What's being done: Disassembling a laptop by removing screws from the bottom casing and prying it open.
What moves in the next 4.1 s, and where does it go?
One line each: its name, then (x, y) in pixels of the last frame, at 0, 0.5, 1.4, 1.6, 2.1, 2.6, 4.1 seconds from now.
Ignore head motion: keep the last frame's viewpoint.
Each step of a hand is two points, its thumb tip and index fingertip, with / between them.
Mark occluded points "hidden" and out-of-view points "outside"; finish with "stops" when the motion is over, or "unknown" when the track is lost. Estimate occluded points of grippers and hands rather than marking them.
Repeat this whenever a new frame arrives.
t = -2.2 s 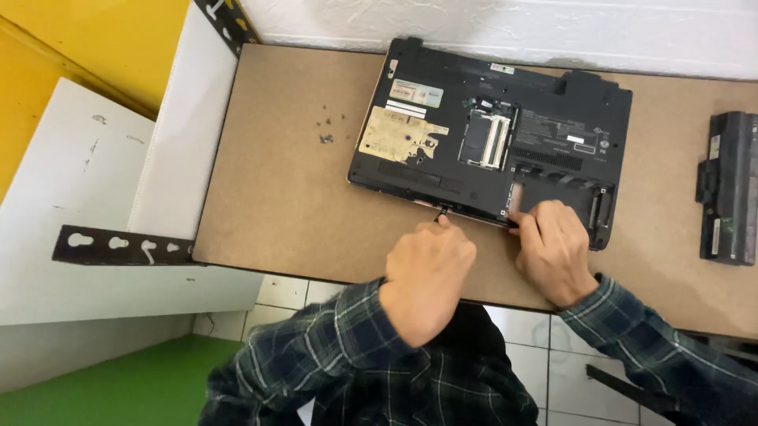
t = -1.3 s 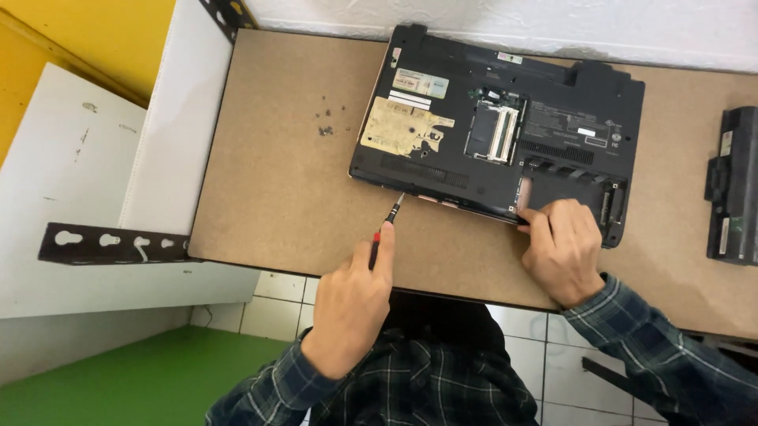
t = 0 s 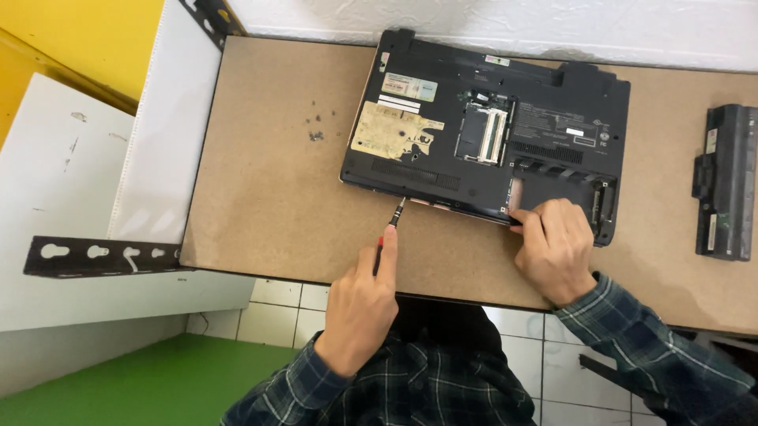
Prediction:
red and black screwdriver: (383, 243) (386, 239) (390, 224) (398, 210) (401, 240) (400, 238) (398, 235)
left hand: (362, 277)/(389, 229) (369, 277)/(387, 231) (377, 255)/(392, 223) (384, 242)/(392, 231) (387, 274)/(408, 227) (380, 271)/(406, 226) (381, 276)/(401, 225)
right hand: (527, 202)/(532, 233) (527, 202)/(530, 230) (517, 216)/(522, 220) (517, 215)/(523, 220) (535, 203)/(531, 229) (532, 203)/(528, 225) (518, 206)/(520, 231)

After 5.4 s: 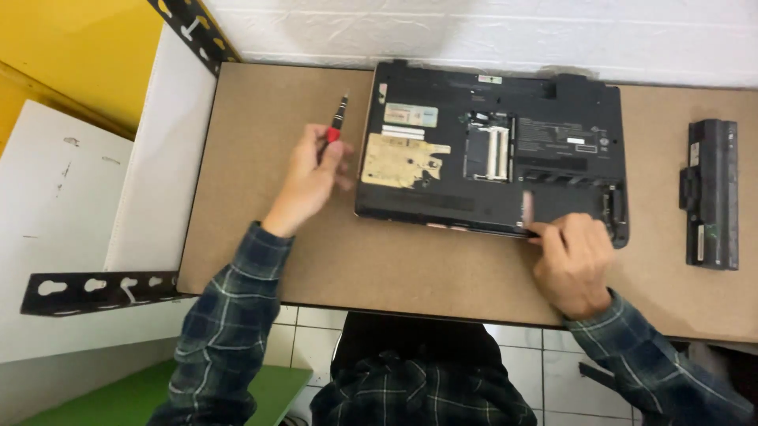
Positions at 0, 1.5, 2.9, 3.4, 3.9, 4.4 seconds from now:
black laptop: (491, 154) (499, 147) (479, 136) stops
red and black screwdriver: (333, 134) (297, 131) (373, 149) (368, 135) (357, 131) (367, 133)
left hand: (338, 144)/(338, 140) (306, 139)/(294, 119) (388, 154)/(380, 141) (387, 146)/(376, 130) (375, 142)/(384, 103) (376, 150)/(386, 101)
right hand: (545, 220)/(548, 242) (479, 237)/(513, 184) (374, 180)/(367, 146) (374, 161)/(364, 148) (371, 149)/(348, 143) (378, 157)/(370, 165)

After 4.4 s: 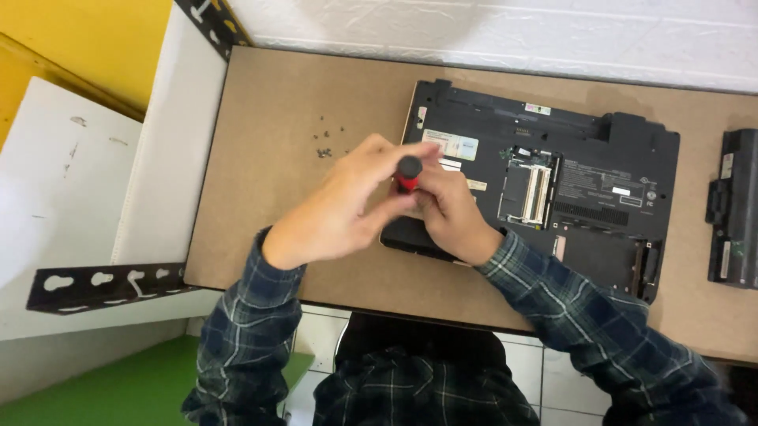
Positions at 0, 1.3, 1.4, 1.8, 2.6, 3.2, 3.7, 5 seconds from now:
black laptop: (529, 189) (529, 189) (529, 189) (531, 185) (547, 155) (610, 154) (602, 146) (605, 150)
red and black screwdriver: (407, 179) (384, 192) (375, 181) (331, 173) (359, 196) (391, 211) (385, 196) (383, 196)
left hand: (415, 196)/(434, 147) (402, 169)/(384, 186) (405, 177)/(403, 158) (356, 164)/(355, 162) (401, 214)/(403, 175) (445, 243)/(454, 184) (433, 221)/(440, 170) (428, 221)/(432, 174)
right hand: (407, 189)/(397, 195) (479, 88)/(486, 63) (480, 88)/(498, 56) (455, 109)/(480, 87) (506, 60)/(533, 47) (634, 47)/(629, 46) (595, 33)/(620, 36) (599, 45)/(639, 54)

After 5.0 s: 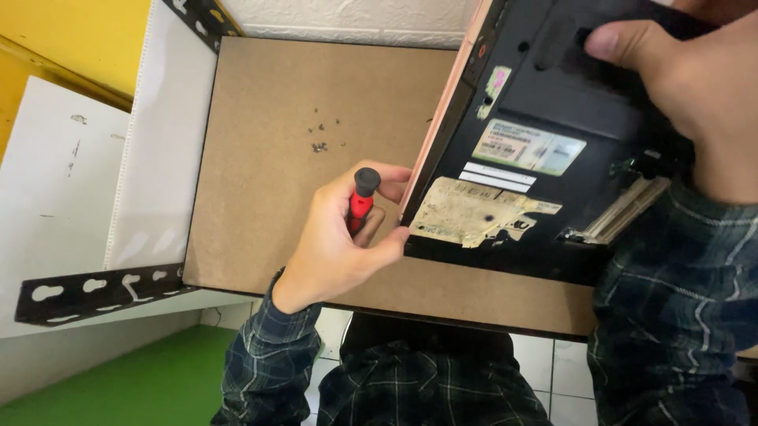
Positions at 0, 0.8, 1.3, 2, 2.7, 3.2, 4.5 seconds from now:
black laptop: (598, 160) (591, 176) (597, 184) (601, 195) (580, 174) (544, 190) (530, 203)
red and black screwdriver: (360, 205) (358, 221) (357, 242) (360, 253) (357, 216) (375, 213) (408, 91)
left hand: (410, 231)/(413, 181) (395, 249)/(409, 201) (403, 273)/(410, 216) (406, 286)/(412, 230) (394, 244)/(397, 199) (408, 220)/(381, 216) (418, 114)/(423, 97)
right hand: (606, 24)/(652, 34) (628, 90)/(688, 82) (627, 90)/(628, 28) (618, 98)/(623, 82) (513, 59)/(535, 61) (453, 89)/(465, 80) (423, 115)/(422, 93)

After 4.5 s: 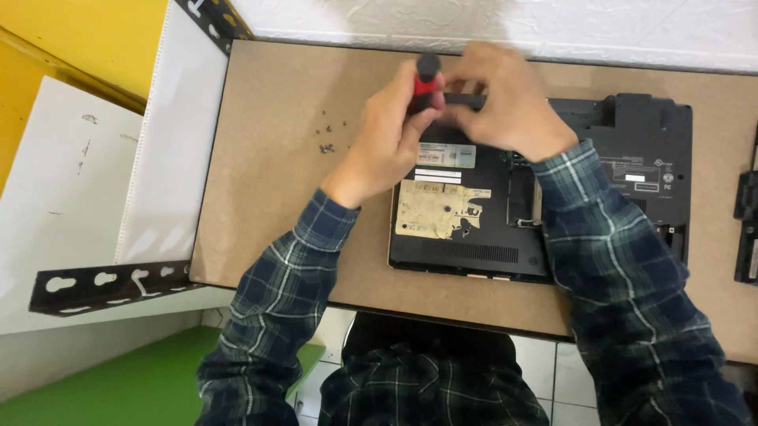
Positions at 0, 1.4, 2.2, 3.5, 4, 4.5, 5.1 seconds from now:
red and black screwdriver: (424, 85) (415, 85) (408, 74) (400, 93) (408, 83) (405, 84) (375, 75)
left hand: (433, 107)/(439, 91) (446, 97)/(429, 81) (446, 90)/(438, 24) (429, 75)/(388, 96) (442, 83)/(399, 86) (443, 87)/(398, 88) (394, 62)/(360, 62)
right hand: (436, 110)/(435, 89) (395, 142)/(414, 33) (420, 79)/(409, 41) (394, 104)/(413, 23) (399, 104)/(422, 21) (398, 100)/(418, 22) (439, 73)/(440, 20)

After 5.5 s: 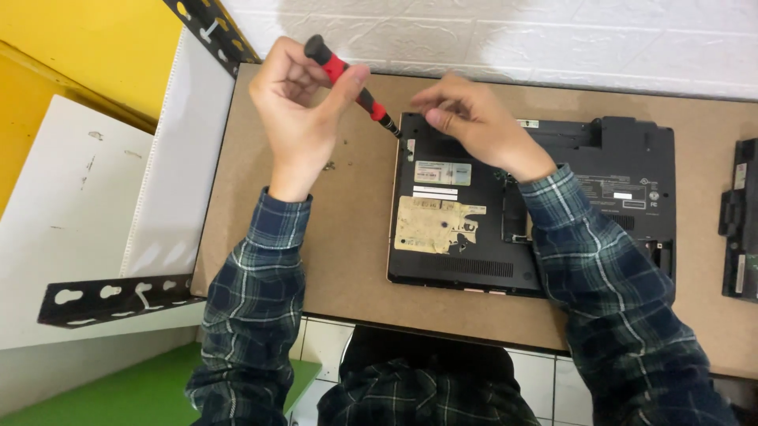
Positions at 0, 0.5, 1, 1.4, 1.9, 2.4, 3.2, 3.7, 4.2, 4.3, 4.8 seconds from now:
black laptop: (532, 207) (532, 207) (532, 207) (537, 203) (547, 171) (557, 169) (548, 187) (584, 184) (569, 187) (567, 187) (545, 190)
red and black screwdriver: (353, 89) (338, 82) (344, 147) (367, 164) hidden hidden hidden (369, 137) (341, 109) (317, 103) (361, 108)
left hand: (365, 65)/(329, 74) (338, 52)/(305, 67) (363, 115)/(347, 114) (388, 146)/(372, 123) (438, 189)/(408, 94) (448, 195)/(416, 97) (423, 196)/(423, 163) (370, 151)/(361, 151) (347, 124)/(353, 116) (333, 120)/(331, 109) (381, 125)/(375, 108)
right hand: (427, 112)/(411, 104) (401, 132)/(399, 143) (424, 168)/(460, 119) (428, 171)/(456, 118) (466, 167)/(503, 70) (478, 171)/(515, 70) (446, 160)/(466, 114) (460, 150)/(488, 90) (446, 144)/(470, 95) (444, 142)/(459, 97) (434, 141)/(452, 113)

